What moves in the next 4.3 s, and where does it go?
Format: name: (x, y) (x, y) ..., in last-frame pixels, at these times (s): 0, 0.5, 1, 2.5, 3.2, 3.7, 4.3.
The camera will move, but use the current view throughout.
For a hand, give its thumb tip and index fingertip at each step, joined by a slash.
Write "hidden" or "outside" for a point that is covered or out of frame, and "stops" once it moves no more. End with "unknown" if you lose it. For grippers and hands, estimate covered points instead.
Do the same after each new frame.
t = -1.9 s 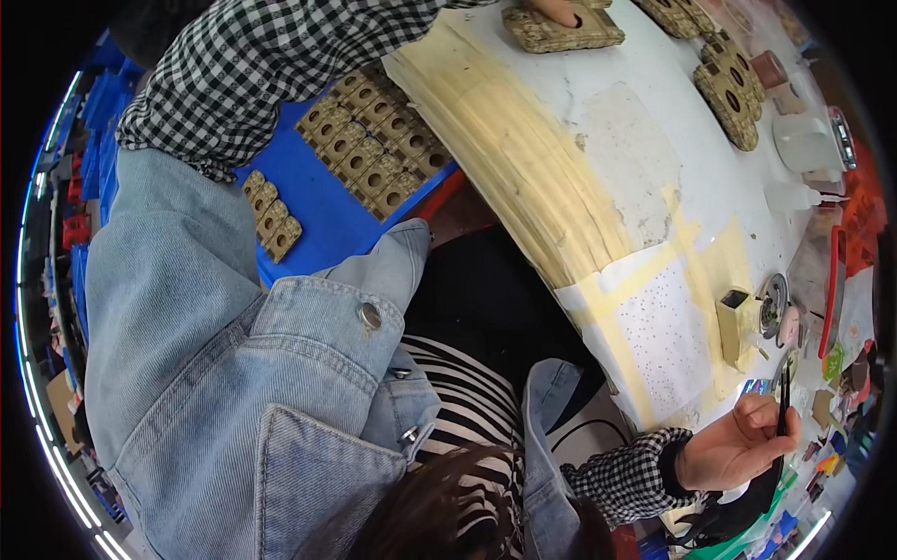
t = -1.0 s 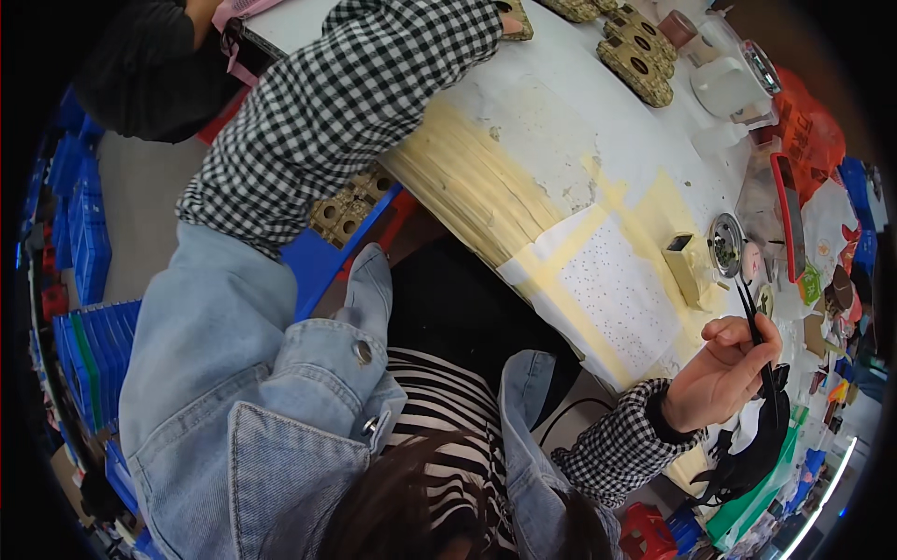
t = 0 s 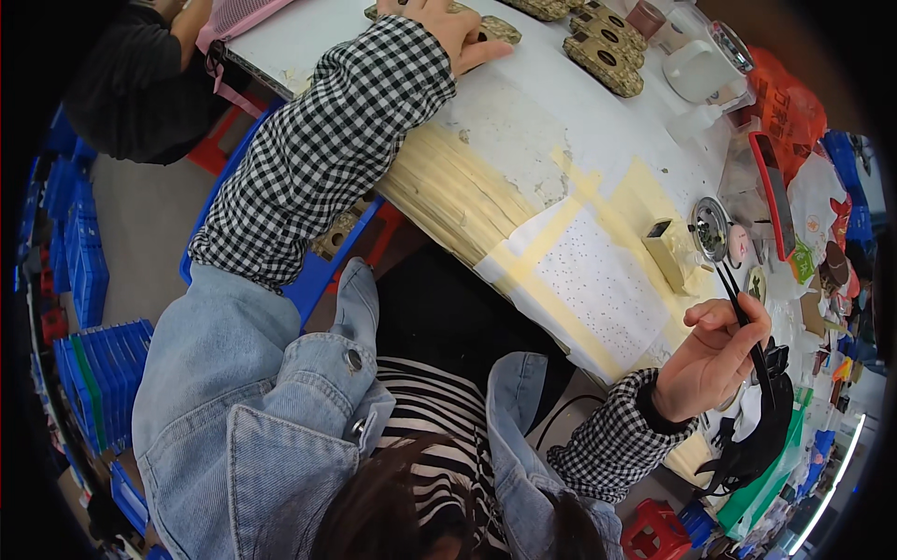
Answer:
black tweezers: (744, 322) (745, 319) (749, 313) (753, 306) (752, 307) (748, 307) (743, 302)
bunch of camouflage toy tank hulls: (455, 24) (440, 40) (434, 41) (240, 333) (245, 326) stops
left hand: (501, 56)/(471, 23) (434, 45)/(401, 11) (426, 41)/(401, 20) (286, 331)/(273, 325) (278, 316)/(275, 321) (284, 313)/(278, 320) (276, 303)/(275, 311)
right hand: (764, 334)/(740, 295) (763, 331)/(739, 292) (769, 325)/(745, 285) (769, 317)/(747, 275) (766, 315)/(743, 275) stops

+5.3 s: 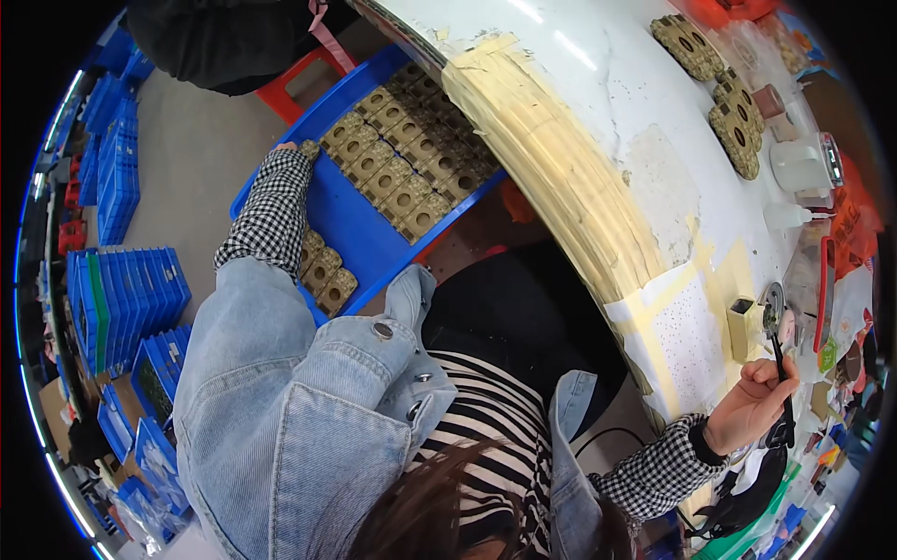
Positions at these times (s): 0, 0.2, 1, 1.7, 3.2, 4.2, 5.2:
black tweezers: (782, 375) (782, 380) (779, 390) (780, 392) (777, 394) (774, 408) (773, 404)
camouflage toy tank hull: hidden hidden hidden hidden hidden (650, 174) (695, 200)
row of camouflage toy tank hulls: (353, 143) (353, 143) (373, 141) (601, 60) (622, 54) stops
row of camouflage toy tank hulls: (404, 199) (404, 199) (404, 199) (404, 199) (345, 157) (685, 162) (699, 164)
left hand: (310, 134)/(297, 137) (307, 139)/(292, 138) (362, 135)/(357, 138) (557, 58)/(572, 32) (354, 174)/(333, 166) (652, 156)/(677, 141) (693, 184)/(679, 179)
right hand: (793, 389)/(784, 355) (793, 390)/(783, 358) (791, 395)/(781, 365) (792, 382)/(778, 358) (789, 394)/(774, 367) (784, 410)/(767, 379) (785, 405)/(768, 372)

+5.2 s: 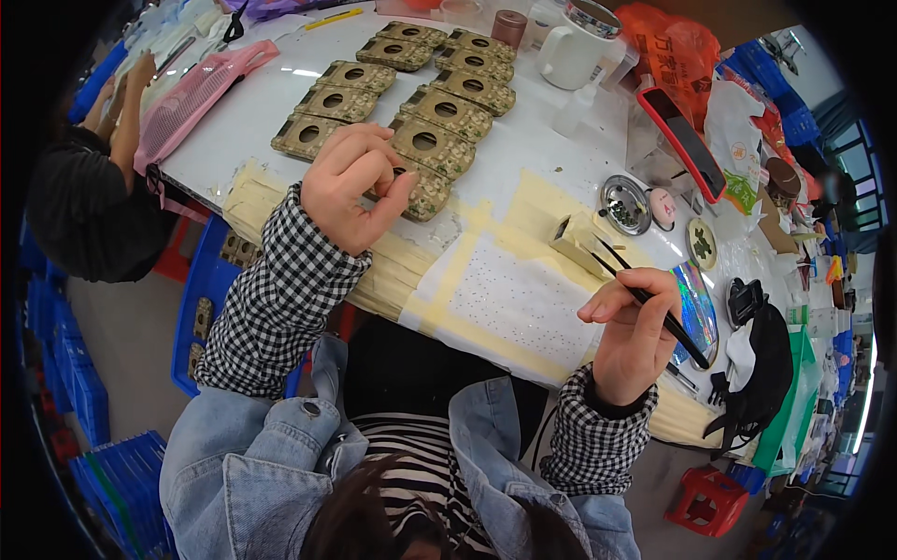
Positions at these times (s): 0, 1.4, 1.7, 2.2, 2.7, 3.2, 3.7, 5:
black tweezers: (653, 304) hidden (651, 302) (642, 450) (553, 438) (543, 443) (545, 438) (537, 427)
metal craft knife: (680, 375) (680, 375) (680, 375) (680, 375) (680, 375) (673, 370) (676, 385) (614, 408)
left hand: (404, 175)/(379, 186) (390, 169)/(364, 199) (389, 160)/(362, 186) (487, 413)/(487, 394) (551, 447)/(557, 456) (547, 437)/(554, 448) (550, 441)/(547, 444) (547, 443)/(551, 428)

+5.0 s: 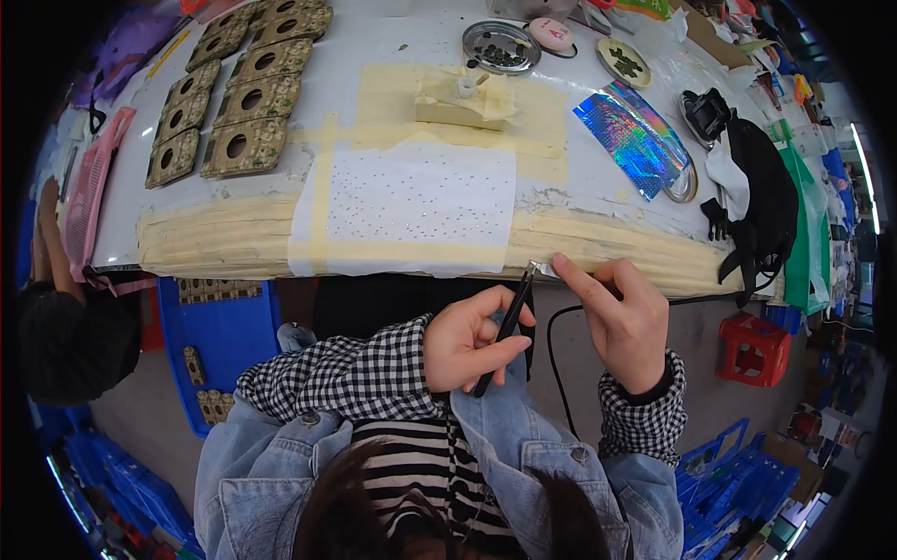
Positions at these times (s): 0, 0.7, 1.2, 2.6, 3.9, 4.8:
left hand: (522, 345)/(524, 326) (522, 341)/(528, 324) (506, 306)/(543, 345) (500, 305)/(521, 346) (501, 292)/(488, 342) (495, 284)/(491, 331)

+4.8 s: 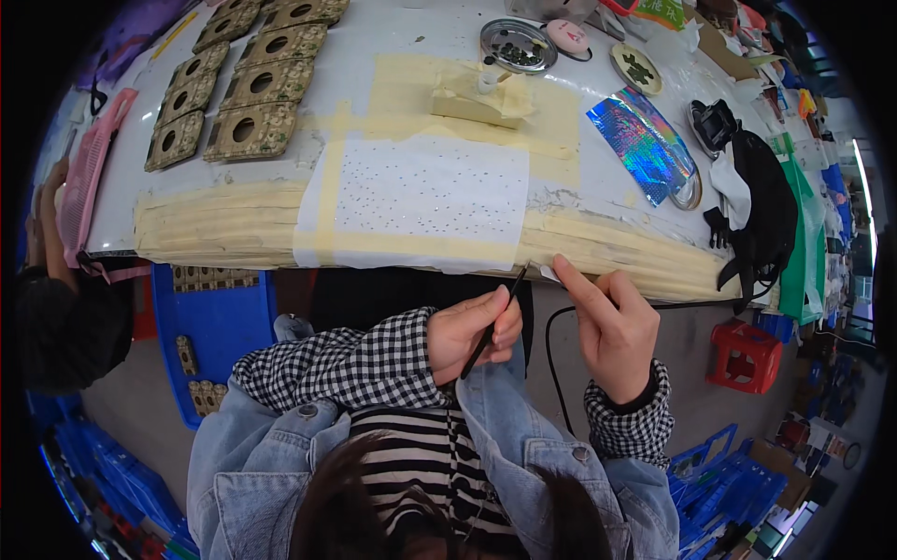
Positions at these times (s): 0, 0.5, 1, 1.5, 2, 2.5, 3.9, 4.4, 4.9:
black tweezers: (493, 322) (492, 323) (491, 323) (491, 323) (498, 332) (500, 339) (626, 317) (638, 159) (588, 135)
metal craft knife: (579, 283) (577, 281) (576, 281) (578, 281) (630, 218) (647, 217) stops
camouflage toy tank hull: (251, 133) (251, 133) (251, 133) (251, 133) (251, 133) (251, 133) (220, 169) (355, 24) (305, 14)
left hand: (501, 282)/(497, 328) (501, 279)/(488, 326) (500, 278)/(514, 328) (498, 275)/(507, 328) (502, 287)/(522, 334) (478, 276)/(514, 300) (236, 197)/(201, 152) (313, 57)/(344, 4) (243, 15)/outside
right hand: (587, 292)/(569, 257) (587, 293)/(566, 256) (586, 293)/(565, 254) (586, 292)/(570, 253) (634, 227)/(638, 199) (487, 369)/(500, 345) (600, 281)/(619, 281) (609, 102)/(593, 97) (549, 92)/(552, 77)

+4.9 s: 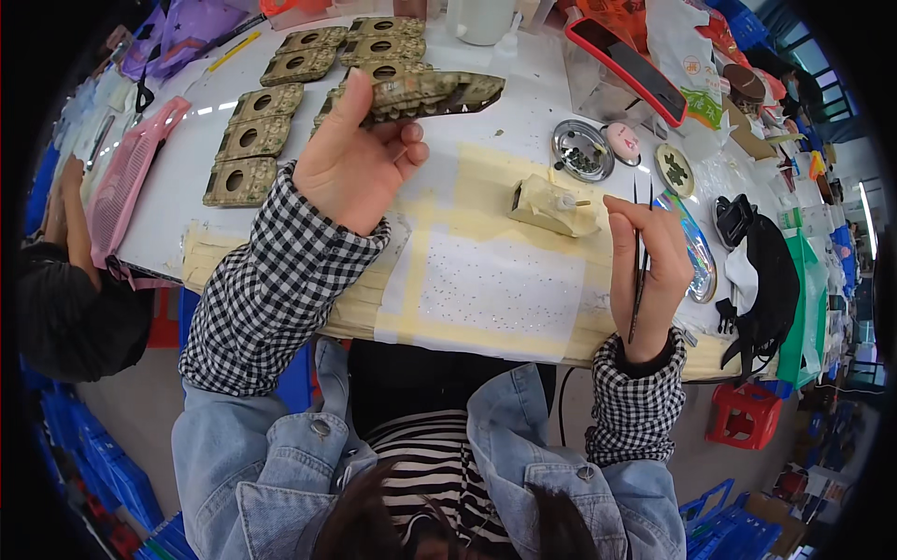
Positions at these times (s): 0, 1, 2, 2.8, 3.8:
black tweezers: (641, 262) (667, 283) (623, 271) (622, 248) (573, 301)
camouflage toy tank hull: (413, 98) (492, 185) hidden (488, 179) (487, 168)
thin glue applicator stick: (586, 203) (601, 224) (544, 222) (582, 199) (582, 204)
left hand: (354, 83)/(410, 73) (461, 139)/(498, 138) unknown
right hand: (614, 218)/(620, 206) (620, 227)/(635, 212) (576, 227)/(583, 217) (601, 202)/(615, 197) (538, 292)/(533, 285)

